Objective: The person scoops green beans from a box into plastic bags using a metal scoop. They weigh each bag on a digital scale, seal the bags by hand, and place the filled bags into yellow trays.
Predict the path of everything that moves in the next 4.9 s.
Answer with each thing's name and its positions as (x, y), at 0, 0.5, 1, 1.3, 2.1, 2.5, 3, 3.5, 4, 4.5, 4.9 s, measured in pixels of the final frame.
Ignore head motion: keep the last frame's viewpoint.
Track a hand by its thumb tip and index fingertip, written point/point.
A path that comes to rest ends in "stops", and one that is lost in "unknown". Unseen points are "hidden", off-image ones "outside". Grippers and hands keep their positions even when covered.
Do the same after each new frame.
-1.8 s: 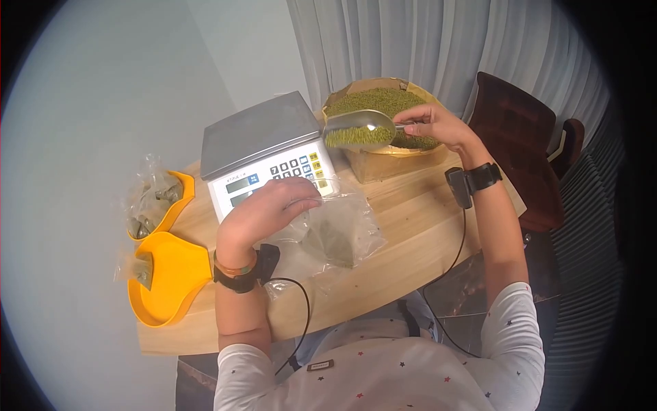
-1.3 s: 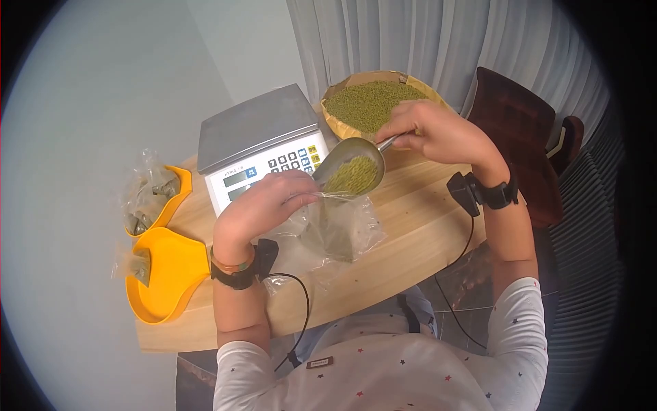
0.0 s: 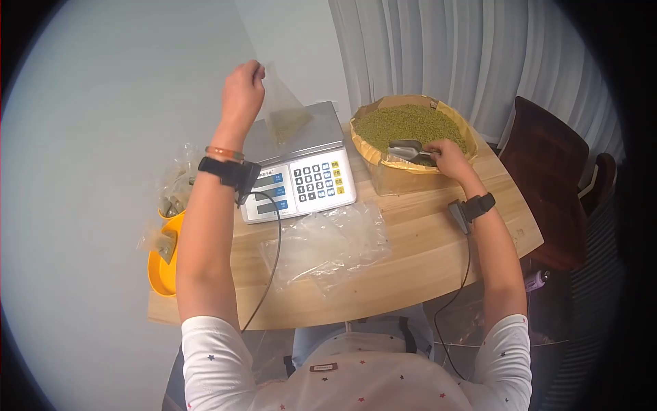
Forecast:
clear plastic bag: (284, 111) (272, 127) (264, 127) (264, 127) (264, 127) (264, 127) (264, 127) (262, 127) (172, 194) (171, 236) (173, 235)
clear plastic bag: hidden hidden (324, 244) (317, 249) (332, 250) (325, 254) (335, 249) (327, 254) (332, 255) (333, 257) (331, 250)
left hand: (261, 70)/(260, 72) (252, 106)/(246, 96) (275, 232)/(253, 231) (279, 258)/(263, 260) (301, 213)/(301, 212) (325, 211)/(326, 208) (260, 121)/(239, 127) (247, 111)/(252, 119) (160, 177)/(170, 185) (158, 223)/(164, 233) (173, 200)/(156, 190)
right hand: (432, 156)/(425, 149) (434, 151)/(428, 143) (357, 210)/(349, 206) (329, 237)/(322, 232) (333, 217)/(333, 202) (334, 214)/(329, 201) (345, 217)/(345, 216) stops

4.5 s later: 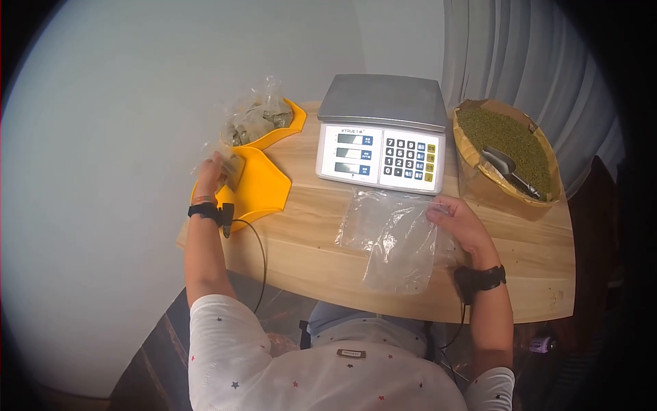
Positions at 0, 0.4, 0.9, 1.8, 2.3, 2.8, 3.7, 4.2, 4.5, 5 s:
metal scoop: (500, 162) (500, 162) (500, 162) (513, 167) (539, 179) (544, 162) (500, 168) (481, 179) (536, 146) (532, 178)
clear plastic bag: (402, 247) (407, 241) (439, 234) (439, 226) (438, 227) (440, 222) (428, 218) (425, 224) (428, 213) (429, 219)
left hand: (217, 150)/(221, 161) (244, 130)/(226, 115) (437, 203)/(439, 195) (436, 184)/(430, 179) (434, 186)/(429, 178) (434, 183)/(427, 174) (433, 186)/(435, 184) (435, 191)/(437, 189) (432, 187)/(429, 181) (434, 192)/(434, 185)
right hand: (427, 215)/(423, 213) (429, 213)/(427, 210) (465, 216)/(458, 203) (534, 185)/(533, 179) (554, 188)/(553, 185) (553, 186)/(554, 181) (534, 186)/(529, 174) (525, 184)/(518, 171) (565, 169)/(561, 160) (546, 192)/(543, 180)

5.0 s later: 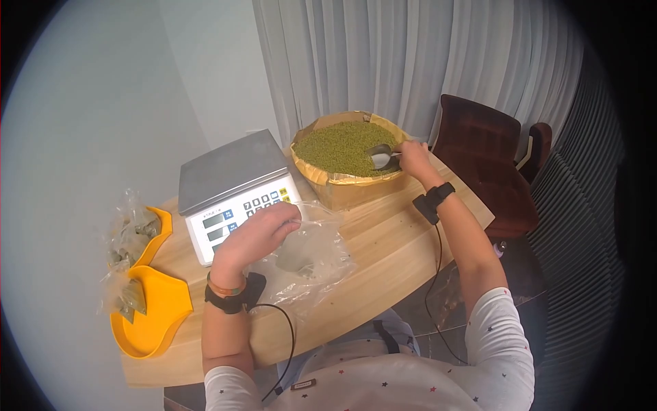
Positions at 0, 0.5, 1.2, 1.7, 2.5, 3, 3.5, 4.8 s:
metal scoop: (383, 157) (375, 138) (343, 169) (322, 200) (377, 156) (368, 140) (365, 136) (378, 143)
right hand: (402, 159)/(394, 152) (395, 150)/(393, 146) (380, 163)/(372, 157) (361, 179)/(347, 173) (402, 157)/(392, 152) (392, 153)/(389, 147) (395, 146)/(391, 141) (407, 142)/(396, 136)

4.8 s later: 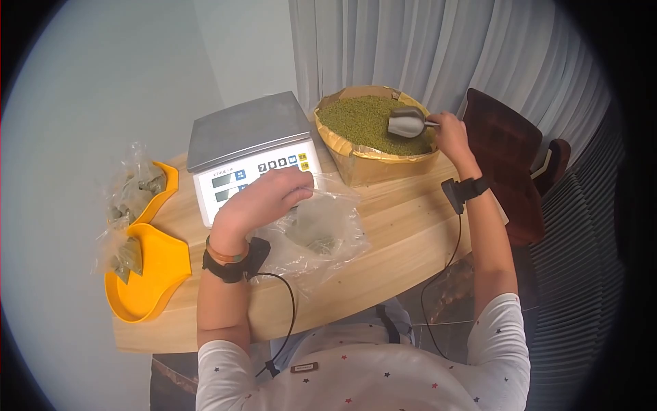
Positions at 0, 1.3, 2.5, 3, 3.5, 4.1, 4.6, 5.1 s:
metal scoop: (408, 122) (371, 137) (389, 127) (377, 123) (386, 119) (355, 168) (363, 155) (412, 138)
clear plastic bag: (321, 224) (322, 223) (321, 225) (321, 225) (322, 225) (322, 227) (324, 225) (320, 207)
left hand: (308, 195)/(307, 190) (310, 196)/(308, 189) (309, 196)/(305, 194) (309, 198)/(306, 193) (309, 195)/(307, 193) (309, 198)/(309, 191) (313, 199)/(311, 192) (310, 163)/(301, 170)
right hand: (437, 127)/(427, 119) (415, 140)/(403, 132) (422, 133)/(407, 122) (405, 139)/(397, 130) (415, 134)/(411, 126) (400, 156)/(387, 146) (409, 146)/(400, 136) (436, 140)/(432, 133)

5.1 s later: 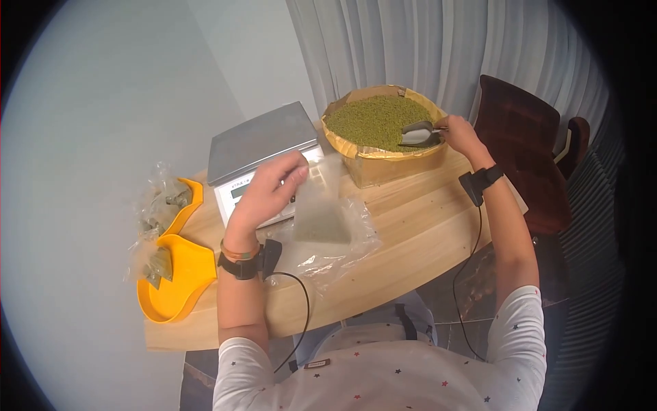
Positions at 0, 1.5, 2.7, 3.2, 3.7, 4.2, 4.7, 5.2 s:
clear plastic bag: (322, 209) (239, 136) (239, 136) (239, 136) (230, 143) (159, 246) (158, 252) (158, 259)
clear plastic bag: hidden (314, 247) (335, 252) (346, 261) (346, 267) (349, 269) stops
left hand: (306, 170)/(300, 176) (264, 228)/(245, 235) (322, 208)/(321, 206) (248, 129)/(218, 134) (227, 125)/(227, 130) (150, 229)/(153, 235) (163, 238)/(163, 246) (251, 224)/(245, 217)
right hand: (441, 133)/(437, 126) (335, 234)/(322, 223) (333, 218)/(321, 198) (338, 232)/(341, 232) (339, 235)/(343, 237) stops

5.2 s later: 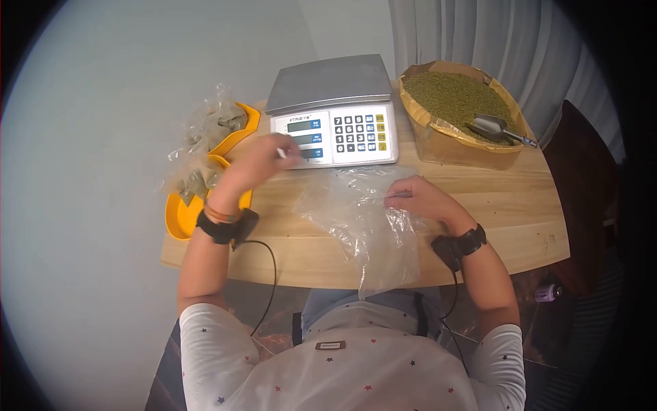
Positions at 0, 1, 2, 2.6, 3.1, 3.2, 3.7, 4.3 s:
metal scoop: (490, 126) (490, 129) (475, 102) (441, 139) (427, 156) (438, 147) (506, 129) (489, 121)
clear plastic bag: (387, 245) (393, 208) (386, 197) (385, 200) (379, 206) stops
left hand: (298, 162)/(295, 153) (390, 166)/(384, 163) (380, 159)/(376, 152) (382, 167)/(383, 162) (382, 171)/(383, 164) (380, 171)/(381, 164) (378, 165)/(379, 156) (377, 165)/(376, 157)
right hand: (387, 204)/(386, 205) (513, 139)/(512, 136) (494, 122)/(497, 119) (478, 142)/(471, 131) (469, 150)/(461, 135) (481, 140)/(473, 125) (528, 127)/(526, 126) (508, 135)/(508, 128)

